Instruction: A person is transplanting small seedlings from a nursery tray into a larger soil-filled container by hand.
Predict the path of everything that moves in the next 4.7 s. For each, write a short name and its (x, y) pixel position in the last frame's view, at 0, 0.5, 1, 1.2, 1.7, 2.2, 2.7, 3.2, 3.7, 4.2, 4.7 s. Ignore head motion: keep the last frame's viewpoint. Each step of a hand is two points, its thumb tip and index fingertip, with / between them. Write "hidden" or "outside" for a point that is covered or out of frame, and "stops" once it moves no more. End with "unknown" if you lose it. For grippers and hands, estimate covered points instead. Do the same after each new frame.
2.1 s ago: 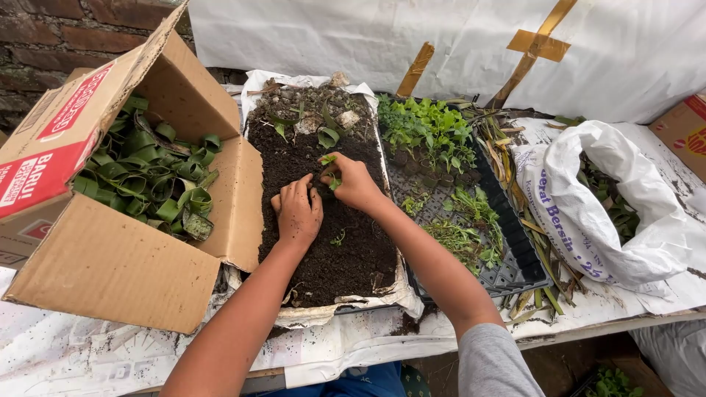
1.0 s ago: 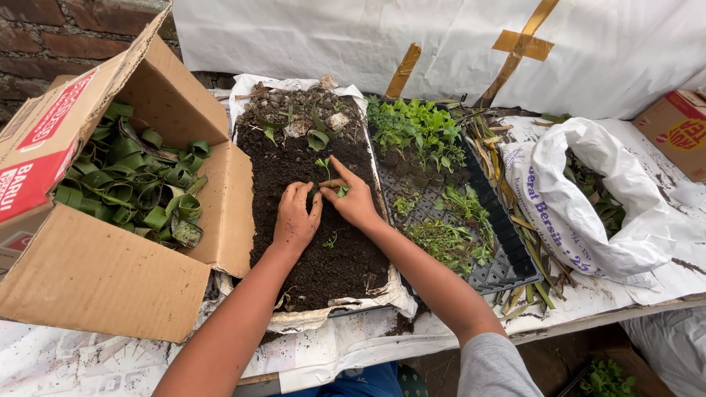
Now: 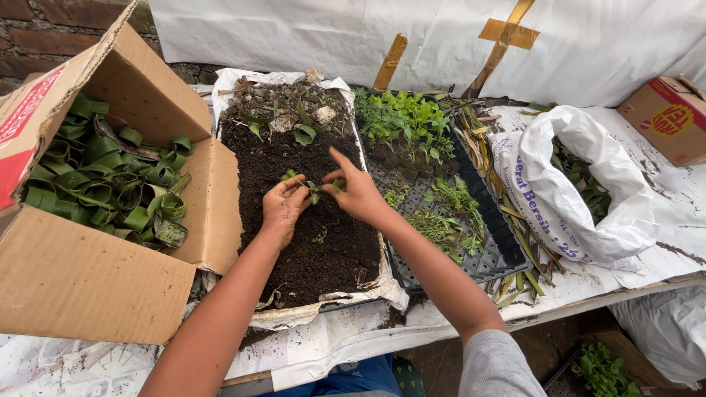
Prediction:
small leafy seedling with soil plug: (306, 185) (308, 183) (310, 186) (313, 190) (314, 191) (318, 194) (318, 193) (315, 196) (312, 199) (320, 183) (307, 171)
tiny green sprig: (320, 235) (341, 188) (350, 183) hidden hidden hidden hidden hidden hidden hidden hidden
left hand: (311, 188)/(305, 178) (303, 182)/(300, 175) (304, 186)/(305, 175) (307, 189)/(310, 172) (310, 189)/(307, 172) (314, 182)/(312, 179) (317, 182)/(315, 175) (317, 182)/(312, 175) (319, 183)/(315, 174) (314, 182)/(320, 173) (314, 181)/(315, 178)
right hand: (323, 189)/(328, 149) (348, 191)/(344, 186) (359, 189)/(356, 184) (389, 181)/(386, 171) (343, 223)/(339, 218) (333, 170)/(323, 159) (333, 174)/(325, 166) (329, 213)/(331, 194) (326, 214)/(330, 191) (324, 183)/(322, 179) (319, 206)/(330, 200)

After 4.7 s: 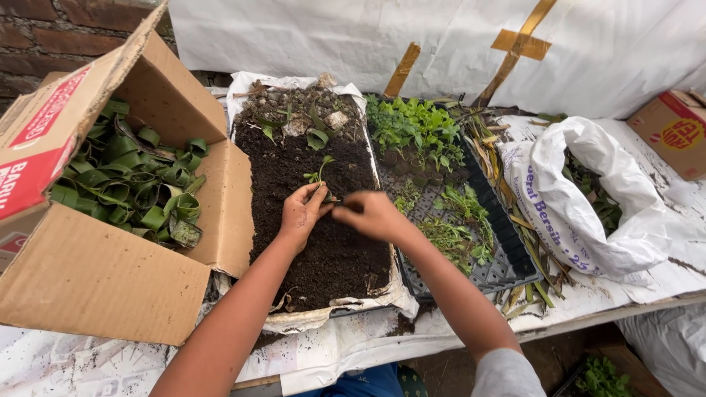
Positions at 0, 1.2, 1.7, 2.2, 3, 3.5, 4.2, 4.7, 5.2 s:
left hand: (327, 187)/(327, 183) (327, 187)/(321, 184) (331, 191)/(326, 188) (325, 185)/(325, 187) (331, 190)/(324, 179) (329, 188)/(328, 184) (320, 183)/(330, 182) (319, 184)/(330, 186) (308, 179)/(326, 187)
right hand: (332, 211)/(342, 206) (336, 198)/(334, 190) (338, 240)/(339, 229) (338, 188)/(330, 180) (329, 245)/(335, 237) (350, 162)/(364, 188) (346, 145)/(357, 172) (341, 146)/(344, 174) (362, 152)/(346, 167)

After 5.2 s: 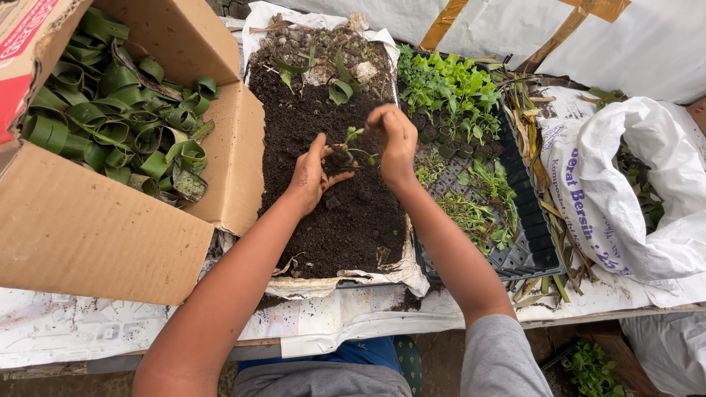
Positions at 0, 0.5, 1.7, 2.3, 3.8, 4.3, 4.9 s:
small leafy seedling with soil plug: (351, 146) (335, 173) (365, 177) (362, 175) (435, 147) (450, 136) (457, 133)
left hand: (326, 137)/(345, 147) (319, 133)/(335, 151) (361, 158)/(366, 151) (358, 154)/(362, 149) (364, 159)/(369, 161) (363, 164)/(367, 162) (368, 168)/(371, 165)
right hand: (391, 113)/(370, 128) (358, 205)/(355, 195) (376, 166)/(367, 149) (367, 168)/(367, 136) (418, 150)/(438, 140) (433, 136)/(449, 130) (446, 142)/(452, 127)

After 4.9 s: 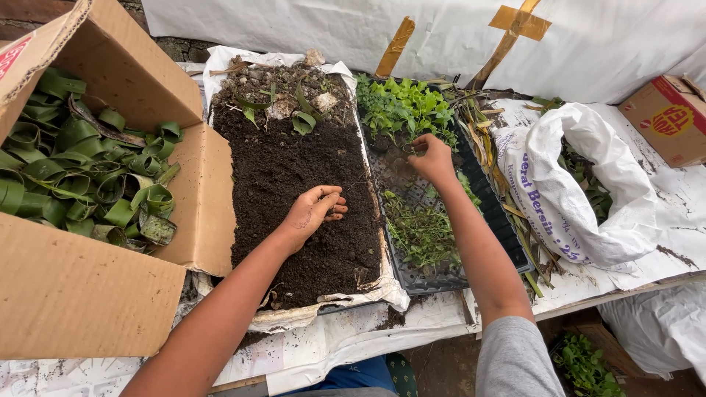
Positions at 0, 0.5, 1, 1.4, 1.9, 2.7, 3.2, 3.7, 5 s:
small leafy seedling with soil plug: (418, 150) (424, 132) (414, 157) stops
rolled green leaf ring pot: hidden hidden hidden hidden hidden (328, 166) (327, 182) (306, 180) (315, 183)
left hand: (337, 193)/(341, 189) (331, 190)/(336, 187) (304, 192)/(304, 188) (315, 194)/(302, 191) (313, 192)/(302, 190) (322, 183)/(315, 149) (336, 183)/(333, 166) (312, 183)/(309, 167) (316, 188)/(315, 164)
right hand: (409, 159)/(413, 145) (412, 136)/(415, 126) (307, 239)/(310, 206) (276, 177)/(267, 153) (194, 148)/(186, 130) (341, 166)/(338, 166) (334, 181)/(330, 180) (322, 185)/(319, 176) (325, 214)/(323, 202)

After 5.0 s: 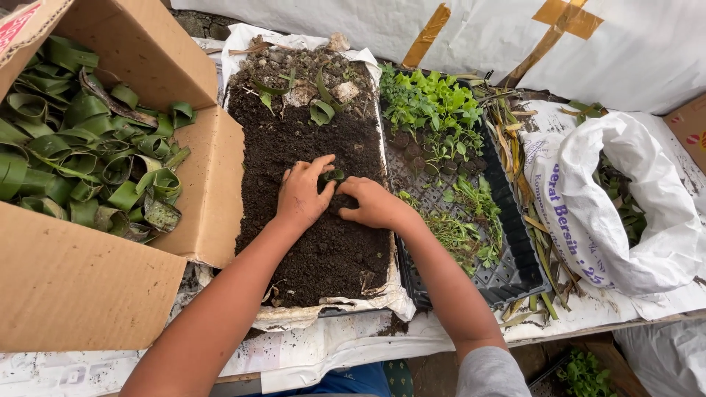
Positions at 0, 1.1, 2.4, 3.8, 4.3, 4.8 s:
rolled green leaf ring pot: (331, 178) (323, 163) (309, 137) (277, 132) (286, 145) (293, 143)
left hand: (331, 183)/(332, 157) (329, 168)/(312, 141) (310, 143)/(291, 127) (279, 137)/(264, 128) (287, 149)/(276, 139) (294, 148)/(282, 144)
right hand: (338, 212)/(338, 198) (318, 219)/(341, 186) (317, 196)/(315, 187) (327, 156)/(315, 149) (346, 246)/(331, 185) (349, 255)/(338, 192)

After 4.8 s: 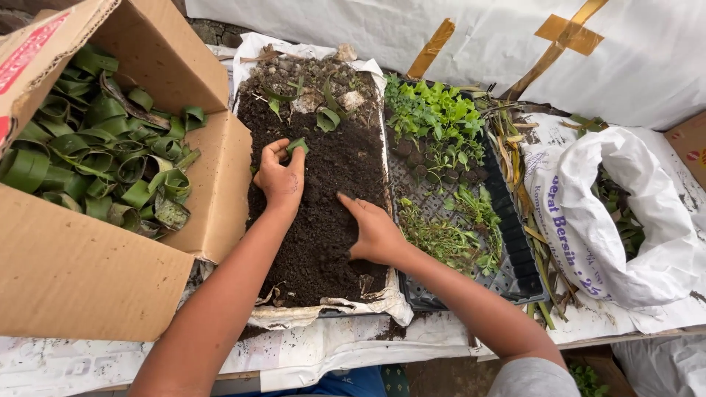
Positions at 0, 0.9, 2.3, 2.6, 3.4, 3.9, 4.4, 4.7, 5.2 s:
rolled green leaf ring pot: (297, 147) (292, 147) (289, 151) (313, 159) (297, 147) (333, 157) (333, 151) (333, 149) (325, 168)
left hand: (298, 151)/(286, 147) (293, 149)/(283, 143) (291, 156)/(283, 147) (311, 161)/(301, 147) (299, 151)/(289, 144) (339, 163)/(332, 156) (334, 155)/(323, 148) (336, 156)/(324, 145) (327, 173)/(318, 159)
right hand: (348, 257)/(339, 195) (320, 178)/(316, 165) (334, 159)/(335, 169) (358, 155)/(349, 143) (311, 144)/(301, 133) (300, 174)/(313, 173) (298, 168)/(305, 166) (300, 162)/(304, 158) (374, 151)/(375, 146)

